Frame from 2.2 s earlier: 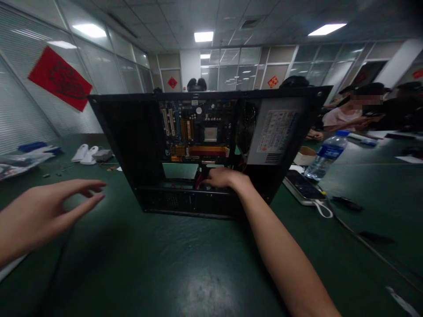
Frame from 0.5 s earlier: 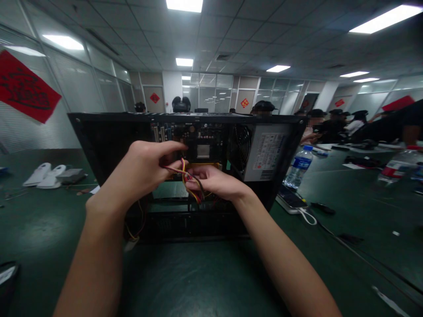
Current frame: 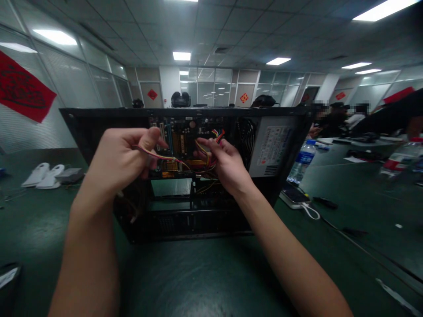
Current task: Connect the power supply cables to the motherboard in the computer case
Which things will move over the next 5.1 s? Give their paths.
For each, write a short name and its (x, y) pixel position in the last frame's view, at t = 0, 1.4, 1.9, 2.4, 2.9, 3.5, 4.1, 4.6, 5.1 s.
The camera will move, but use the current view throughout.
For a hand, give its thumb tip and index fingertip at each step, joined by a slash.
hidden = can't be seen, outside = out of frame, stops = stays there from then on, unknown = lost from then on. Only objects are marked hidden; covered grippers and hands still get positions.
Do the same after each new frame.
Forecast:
multicolored power supply cable bundle: (206, 156) (203, 175) (199, 174) (205, 173) (213, 172) (210, 175) (203, 179) (200, 188) (200, 189)
left hand: (164, 129)/(165, 149) (196, 171)/(200, 160) (194, 160)/(194, 146) (201, 156)/(200, 143) (215, 156)/(214, 143) (213, 157)/(210, 143) (202, 158)/(204, 154) (196, 173)/(201, 174) (194, 178)/(202, 180)
right hand: (209, 137)/(204, 142) (205, 139)/(199, 162) (203, 139)/(205, 165) (212, 137)/(206, 164) (229, 138)/(216, 166) (222, 141)/(215, 168) (210, 161)/(202, 154) (210, 179)/(208, 178) (210, 180)/(208, 178)

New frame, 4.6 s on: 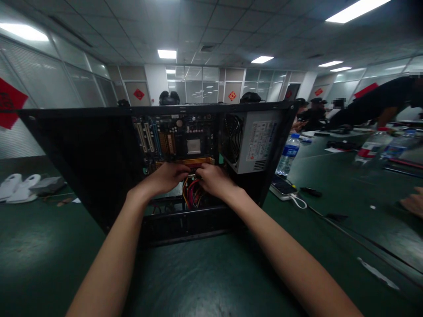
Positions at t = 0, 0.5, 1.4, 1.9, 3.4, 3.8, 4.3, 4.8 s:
left hand: (187, 174)/(193, 175) (186, 179)/(193, 180) (187, 181)/(190, 180) (188, 178)/(187, 174) (190, 183)/(187, 189) (190, 183)/(186, 187) (191, 183)/(186, 195) (190, 183)/(187, 193)

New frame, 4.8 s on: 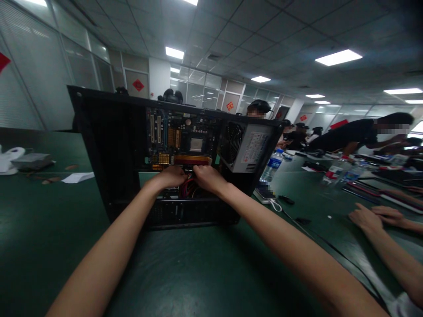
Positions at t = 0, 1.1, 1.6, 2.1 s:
left hand: (187, 176)/(184, 185) (187, 177)/(184, 183) (188, 172)/(183, 175) (188, 171)/(183, 175)

